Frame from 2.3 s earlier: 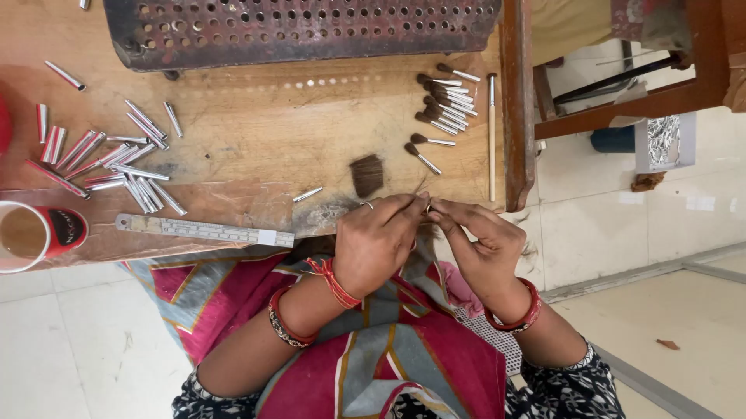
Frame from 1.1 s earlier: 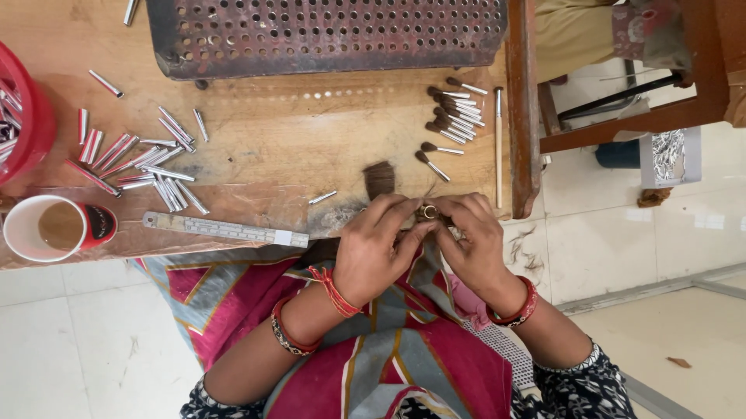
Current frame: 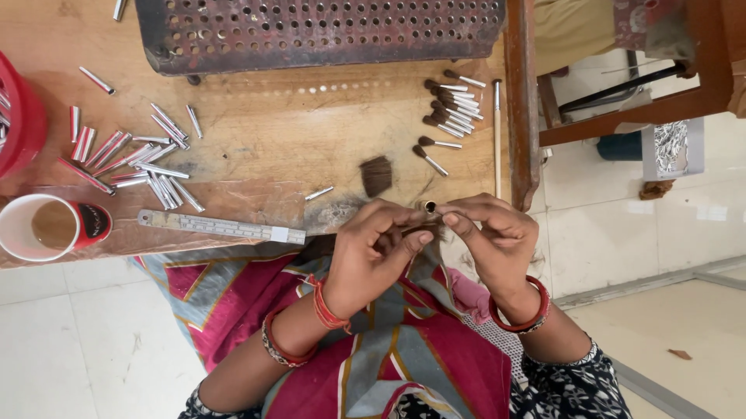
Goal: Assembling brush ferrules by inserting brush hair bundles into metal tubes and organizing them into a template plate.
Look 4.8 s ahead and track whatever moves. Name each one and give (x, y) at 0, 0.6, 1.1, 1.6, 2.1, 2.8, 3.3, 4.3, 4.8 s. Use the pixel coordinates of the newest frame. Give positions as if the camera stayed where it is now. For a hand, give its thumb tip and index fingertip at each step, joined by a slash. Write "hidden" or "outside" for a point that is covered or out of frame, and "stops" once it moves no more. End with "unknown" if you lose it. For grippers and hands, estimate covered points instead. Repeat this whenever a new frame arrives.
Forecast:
silver metal ferrule: (318, 193) (318, 193) (318, 193) (318, 193) (346, 197) (402, 253) (402, 251) stops
small tuft of brown hair: (420, 228) (424, 248) (424, 250) (411, 245) (416, 238) (413, 255) (410, 255) (416, 250) (416, 248)
left hand: (425, 235)/(417, 215) (415, 249)/(420, 254) (411, 250)/(408, 251) (403, 253)/(408, 253) (330, 212)/(335, 199) (388, 241)/(391, 236) (390, 244)/(395, 237) (388, 241)/(385, 232) (388, 242)/(387, 230)
right hand: (449, 217)/(447, 210) (437, 252)/(433, 241) (428, 266)/(427, 233) (426, 254)/(416, 240) (433, 245)/(425, 234) (427, 256)/(424, 245) (417, 256)/(418, 245) (410, 264)/(416, 217) (424, 261)/(425, 233)

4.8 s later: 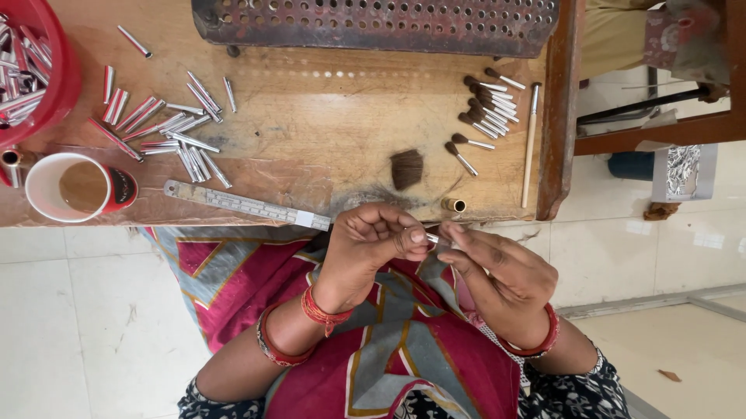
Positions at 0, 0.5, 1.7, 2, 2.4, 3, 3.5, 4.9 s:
silver metal ferrule: (429, 237) (429, 228) (392, 183) (402, 189) (399, 181) (431, 220) (432, 222) (356, 220)
small tuft of brown hair: (442, 242) (440, 228) hidden hidden hidden hidden hidden (343, 216)
long wooden-handled brush: (530, 144) (530, 144) (469, 226) (461, 228) (478, 211) (541, 147) stops
left hand: (412, 233)/(412, 223) (411, 225)/(413, 219) (391, 190)/(390, 176) (400, 198)/(404, 183) (398, 196)/(395, 179) (426, 230)/(426, 217) (428, 233)/(429, 220) (308, 230)/(306, 204)
right hand: (449, 255)/(455, 227) (425, 261)/(443, 223) (471, 235)/(458, 214) (462, 235)/(450, 213) (492, 237)/(472, 198) (441, 225)/(444, 211) (442, 219)/(446, 214) (373, 231)/(361, 217)

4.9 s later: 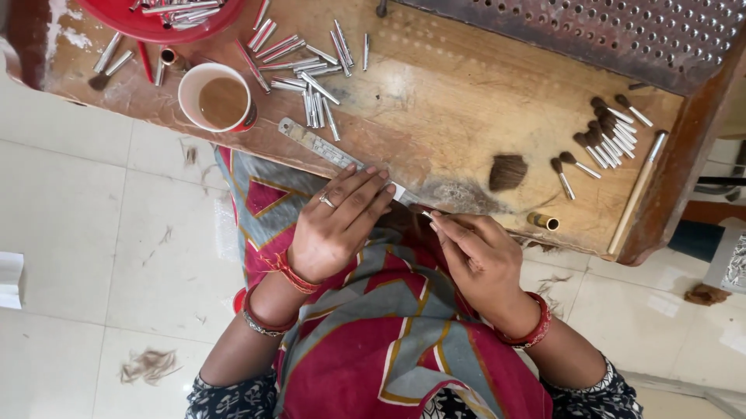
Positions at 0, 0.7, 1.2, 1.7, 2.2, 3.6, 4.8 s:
small brass shaping cup: (556, 226) (556, 226) (556, 226) (556, 226) (556, 226) (556, 226) (544, 239)
silver metal ferrule: (429, 215) (535, 200) hidden hidden hidden hidden hidden
small tuft of brown hair: (416, 208) (524, 184) hidden hidden hidden hidden hidden
small tuft of brown hair: hidden hidden hidden hidden hidden (495, 248) (533, 235)
flat bundle of brown hair: (507, 172) (507, 172) (504, 198) (503, 195) (504, 197) (505, 175) (505, 175)
left hand: (384, 212)/(392, 187) (425, 206)/(429, 186) (494, 194)/(506, 187) (492, 204)/(505, 182) (496, 206)/(504, 178) (485, 257)/(488, 245) (520, 242)/(540, 224)
right hand: (441, 231)/(436, 214) (538, 217)/(549, 198) (511, 240)/(518, 221) (505, 232)/(507, 221) (506, 234)/(504, 223) (503, 261)/(508, 250) (547, 245)/(549, 234)

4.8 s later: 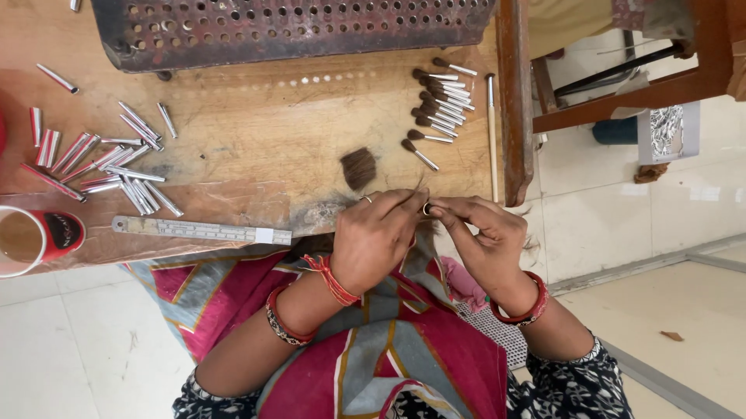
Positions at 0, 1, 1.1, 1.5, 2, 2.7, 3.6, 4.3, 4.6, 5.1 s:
small tuft of brown hair: (422, 206) hidden hidden hidden hidden (425, 232) (407, 237) (402, 237) (406, 237) (409, 238)
left hand: (414, 217)/(423, 194) (411, 223)/(416, 160) (411, 220)/(408, 170) (421, 215)/(410, 192) (407, 213)/(408, 193) (411, 238)/(420, 230) (390, 238)/(392, 237) (389, 238)/(390, 241) (180, 100)/(158, 91) (362, 221)/(365, 213)
right hand: (440, 210)/(437, 200) (429, 211)/(431, 191) (426, 211)/(428, 195) (432, 208)/(428, 186) (423, 215)/(424, 188) (440, 224)/(439, 219) (419, 250)/(415, 225) (423, 249)/(413, 238) (424, 242)/(415, 229) (426, 245)/(425, 232)

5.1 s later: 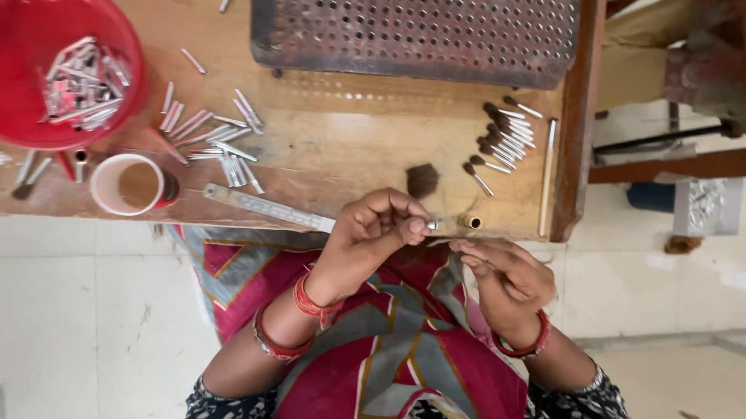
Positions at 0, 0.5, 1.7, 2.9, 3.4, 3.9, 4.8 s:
silver metal ferrule: (428, 225) (444, 252) (443, 245) (442, 238) (430, 231) (406, 208) (427, 204)
long wooden-handled brush: (548, 177) (548, 177) (548, 177) (548, 177) (548, 177) (544, 164) (478, 244)
left hand: (415, 222)/(418, 216) (430, 240)/(431, 236) (430, 237)/(429, 231) (427, 234)/(428, 230) (421, 236)/(423, 226) (405, 211)/(407, 204) (422, 212)/(420, 200)
right hand: (468, 254)/(469, 242) (460, 257)/(464, 248) (454, 258)/(454, 225) (442, 262)/(466, 227) (450, 243)/(456, 224) (545, 161)/(562, 140) (476, 249)/(460, 221)

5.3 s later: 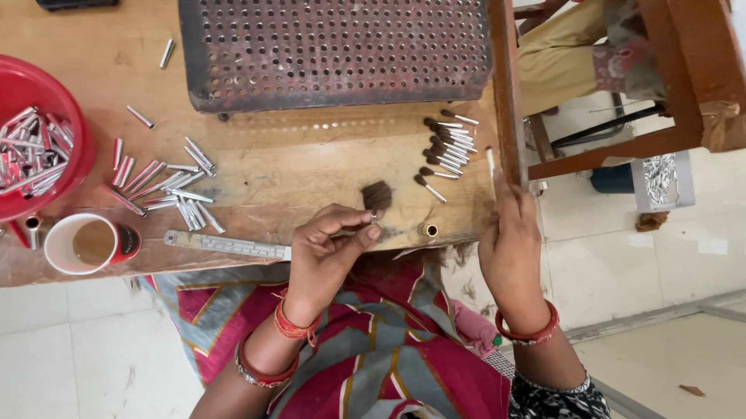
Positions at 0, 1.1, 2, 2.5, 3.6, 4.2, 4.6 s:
silver metal ferrule: (374, 216) (400, 250) (358, 264) (338, 253) (482, 144) hidden hidden
long wooden-handled brush: (495, 192) (482, 178) stops
left hand: (374, 232)/(372, 218) (400, 263)/(398, 252) (356, 273)/(358, 263) (292, 243)/(290, 226) (312, 246)/(312, 235) (312, 237)/(312, 228) (324, 238)/(326, 229)
right hand: (496, 216)/(492, 175) (410, 246)/(411, 243) (371, 276)/(365, 261) (354, 263)/(344, 255) (490, 155)/(487, 145) (484, 158)/(491, 149) (469, 191)/(494, 144)

